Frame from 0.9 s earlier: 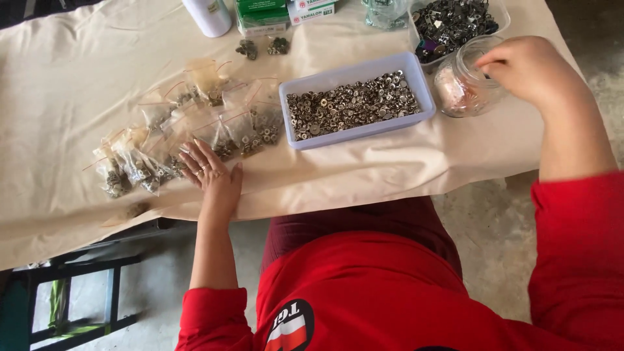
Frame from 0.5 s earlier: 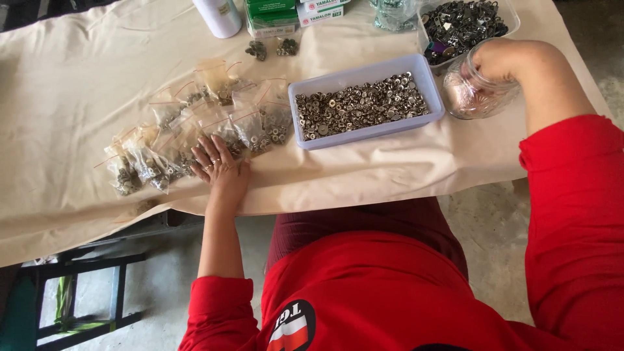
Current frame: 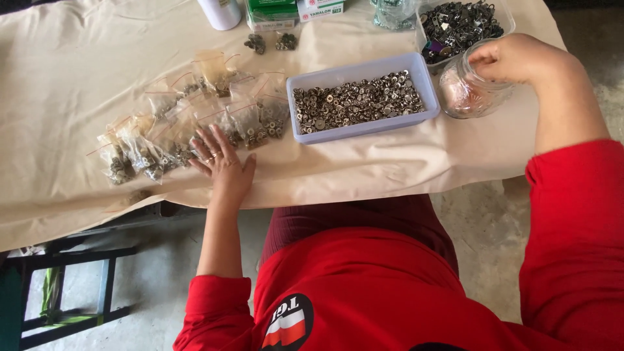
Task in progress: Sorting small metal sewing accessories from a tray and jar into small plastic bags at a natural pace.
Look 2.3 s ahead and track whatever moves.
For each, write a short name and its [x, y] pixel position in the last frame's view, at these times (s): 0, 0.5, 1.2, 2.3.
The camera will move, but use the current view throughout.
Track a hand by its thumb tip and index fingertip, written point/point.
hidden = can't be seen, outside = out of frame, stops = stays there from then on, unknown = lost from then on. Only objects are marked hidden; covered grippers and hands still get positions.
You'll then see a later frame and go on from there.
small clear plastic zip bag: hidden [470, 75] [458, 82] [345, 119]
left hand: [253, 157]/[212, 126] [258, 163]/[217, 131] [358, 150]/[339, 105] [350, 125]/[345, 120]
right hand: [484, 71]/[468, 63] [482, 69]/[473, 73] [475, 66]/[472, 66] [353, 124]/[350, 113]

